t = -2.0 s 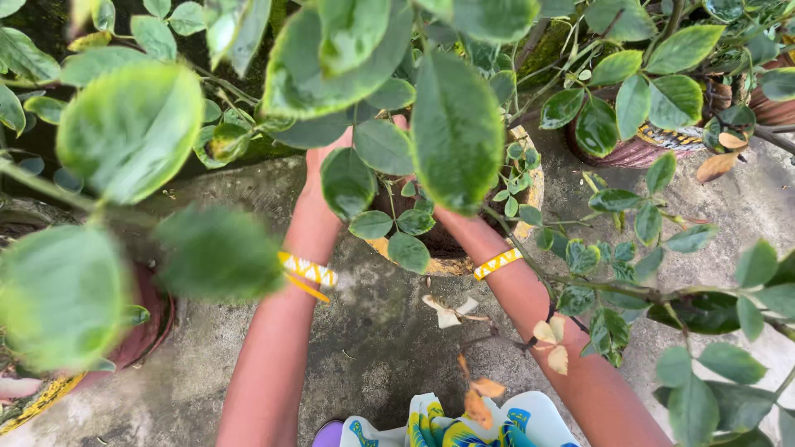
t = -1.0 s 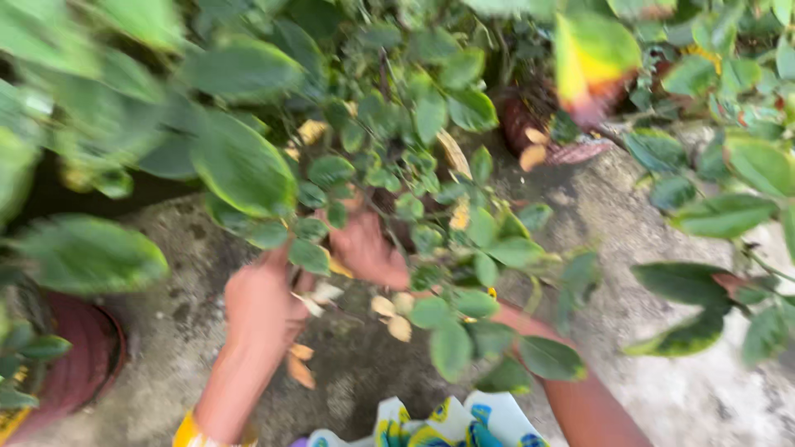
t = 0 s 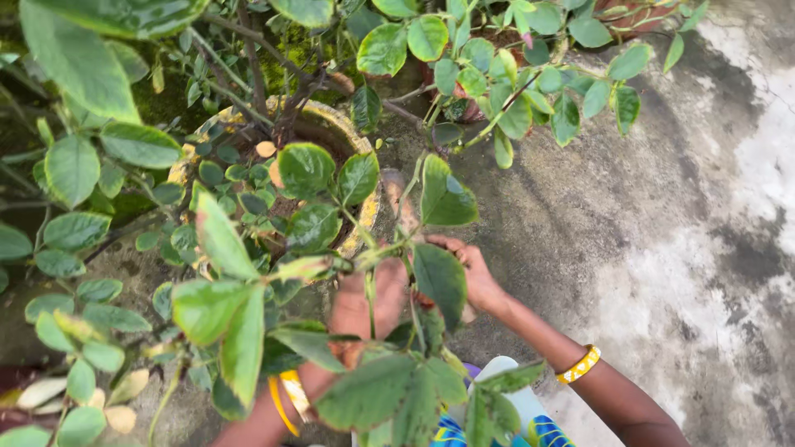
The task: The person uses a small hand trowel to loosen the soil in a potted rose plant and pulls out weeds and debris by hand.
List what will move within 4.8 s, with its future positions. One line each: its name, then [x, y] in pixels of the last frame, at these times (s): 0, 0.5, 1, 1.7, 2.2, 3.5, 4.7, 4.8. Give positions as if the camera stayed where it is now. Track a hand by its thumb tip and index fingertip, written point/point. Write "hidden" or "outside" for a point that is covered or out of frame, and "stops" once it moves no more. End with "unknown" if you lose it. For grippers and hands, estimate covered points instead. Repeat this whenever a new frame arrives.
small hand trowel with wooden handle: [407, 221] [379, 219] [371, 185] [344, 176] [326, 170] [314, 164] [333, 162] [336, 164]
left hand: [369, 285]/[356, 255] [341, 252]/[321, 222] [350, 246]/[327, 216] [346, 262]/[320, 229] [342, 263]/[316, 231] [347, 257]/[320, 220] [346, 249]/[320, 215] [345, 247]/[317, 213]
right hand: [430, 269]/[427, 243] [426, 241]/[410, 225] [409, 196]/[412, 180] [376, 127]/[370, 124] [357, 156]/[359, 151] [342, 153]/[341, 154] [369, 152]/[358, 150] [371, 162]/[359, 153]

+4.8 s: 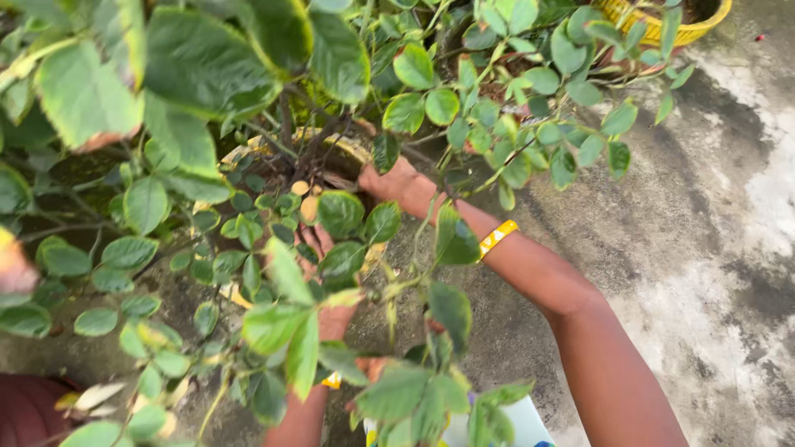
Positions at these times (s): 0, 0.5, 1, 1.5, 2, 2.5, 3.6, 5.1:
small hand trowel with wooden handle: [344, 183] [346, 187] [348, 193] [348, 188] [403, 228] [401, 223] hidden [417, 177]
left hand: [353, 266]/[325, 232] [348, 258]/[327, 230] [367, 250]/[338, 220] [367, 253]/[344, 224] [376, 251]/[357, 232] [379, 239]/[353, 213] [330, 306]/[313, 272] [343, 273]/[327, 234]
right hand: [379, 180]/[367, 172] [432, 224]/[417, 190] [458, 251]/[436, 189] [437, 230]/[419, 187] [382, 213]/[376, 202] [389, 213]/[391, 209] [395, 263]/[388, 244] [395, 182]/[392, 173]

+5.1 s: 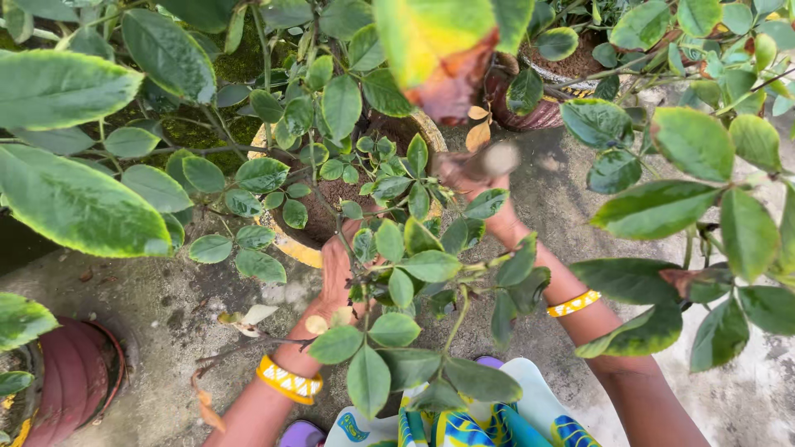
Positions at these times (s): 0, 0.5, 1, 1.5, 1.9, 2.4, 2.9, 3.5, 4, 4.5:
small hand trowel with wooden handle: [472, 170] [467, 149] [457, 159] [448, 168] [447, 163] [445, 157] [443, 151] [432, 141] [422, 132] [432, 140]
left hand: [385, 258]/[374, 216] [356, 250]/[332, 203] [345, 266]/[326, 215] [355, 247]/[332, 202] [362, 243]/[339, 198] [320, 242]/[308, 206] [332, 241]/[330, 211] [335, 246]/[310, 199] [343, 245]/[313, 202] [341, 247]/[316, 208]
right hand: [448, 172]/[446, 162] [447, 162]/[449, 153] [423, 242]/[423, 231] [456, 191]/[453, 182] [426, 196]/[425, 185] [424, 237]/[409, 230] [427, 162]/[420, 159] [402, 220]/[398, 219] [410, 141]/[413, 149] [427, 237]/[407, 218]

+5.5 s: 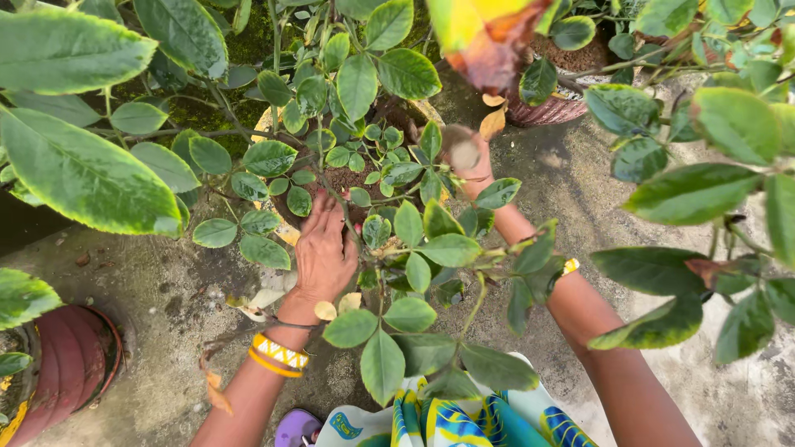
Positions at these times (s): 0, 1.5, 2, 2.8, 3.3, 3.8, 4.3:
small hand trowel with wooden handle: [455, 151] hidden hidden hidden hidden hidden [373, 211]
left hand: [353, 230]/[348, 198] [368, 288]/[368, 288] [358, 234]/[359, 230] [372, 190]/[384, 180] [415, 188]/[424, 169] [397, 202]/[403, 186] [382, 202]/[385, 181]
right hand: [439, 150]/[447, 134] [433, 292]/[425, 278] [448, 218]/[436, 192] [448, 200]/[435, 177] [447, 217]/[435, 188] [432, 215]/[422, 187] [451, 216]/[440, 189]

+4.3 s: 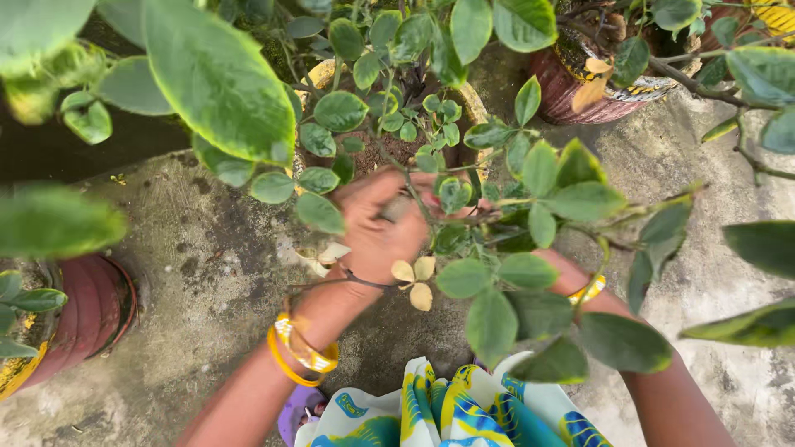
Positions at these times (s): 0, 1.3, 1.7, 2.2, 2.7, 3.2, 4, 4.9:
small hand trowel with wooden handle: [400, 205] [423, 196] [399, 159] [431, 160] [444, 153] [425, 154] [391, 178] [416, 201]
left hand: [422, 195]/[431, 175] [458, 210]/[460, 176] [425, 185]/[424, 164] [448, 197]/[454, 161] [466, 185]/[463, 143] [451, 164]/[437, 133] [428, 191]/[415, 175] [413, 186]/[409, 166]
right hand: [469, 223]/[462, 196] [458, 212]/[453, 189] [459, 214]/[454, 194] [454, 212]/[450, 192] [454, 209]/[449, 190] [458, 206]/[455, 190] [448, 210]/[445, 196] [419, 201]/[407, 177]

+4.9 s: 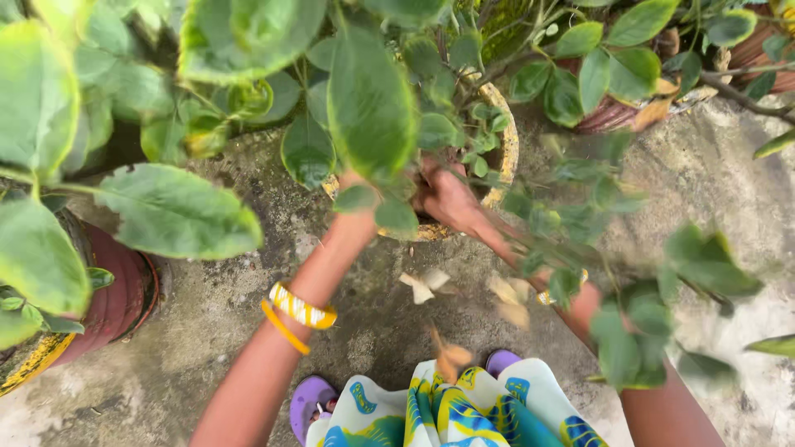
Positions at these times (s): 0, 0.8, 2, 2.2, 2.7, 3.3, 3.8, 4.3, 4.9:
small hand trowel with wooden handle: [416, 189] hidden hidden hidden hidden [400, 243] [364, 231] [257, 165] [113, 253]
left hand: [411, 174]/[407, 153] [430, 219]/[421, 204] [521, 135]/[490, 124] [505, 154]/[500, 130] [422, 247]/[430, 213] [394, 320]/[388, 276] [363, 294]/[364, 266] [257, 226]/[256, 184] [143, 316]/[125, 269]
right hand: [421, 188]/[409, 164] [462, 204]/[454, 178] [455, 217]/[458, 189] [453, 217]/[459, 189] [440, 249]/[446, 216] [398, 265]/[389, 233] [383, 242]/[364, 232] [300, 212]/[294, 182] [121, 249]/[136, 271]

